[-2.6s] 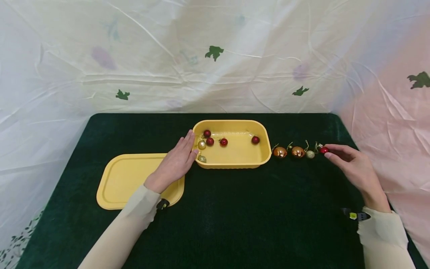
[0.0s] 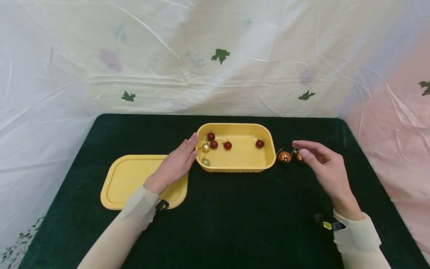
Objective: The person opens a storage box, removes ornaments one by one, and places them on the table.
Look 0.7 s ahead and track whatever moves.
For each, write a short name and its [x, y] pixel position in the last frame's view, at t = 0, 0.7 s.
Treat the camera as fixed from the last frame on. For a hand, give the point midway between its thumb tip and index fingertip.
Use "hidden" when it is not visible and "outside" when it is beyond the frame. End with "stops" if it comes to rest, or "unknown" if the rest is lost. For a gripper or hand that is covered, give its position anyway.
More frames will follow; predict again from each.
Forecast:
right hand: [299, 146] [242, 150]

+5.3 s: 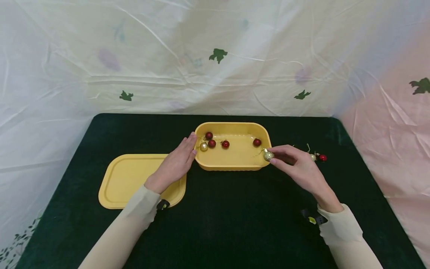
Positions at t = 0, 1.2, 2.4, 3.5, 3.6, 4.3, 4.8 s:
small glittery gold ball ornament: [268, 156] [287, 168] [285, 172] hidden hidden [286, 171] [286, 171]
right hand: [270, 155] [288, 166] [286, 171] [263, 145] [253, 143] [229, 139] [225, 142]

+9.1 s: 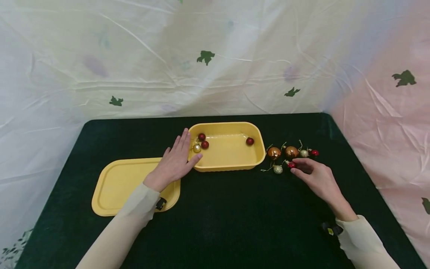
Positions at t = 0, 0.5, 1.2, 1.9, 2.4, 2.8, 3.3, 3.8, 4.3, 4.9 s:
right hand: [293, 165] [291, 166] [291, 166] [291, 167] [290, 167] [296, 162] [281, 150] [244, 147] [219, 144] [205, 143]

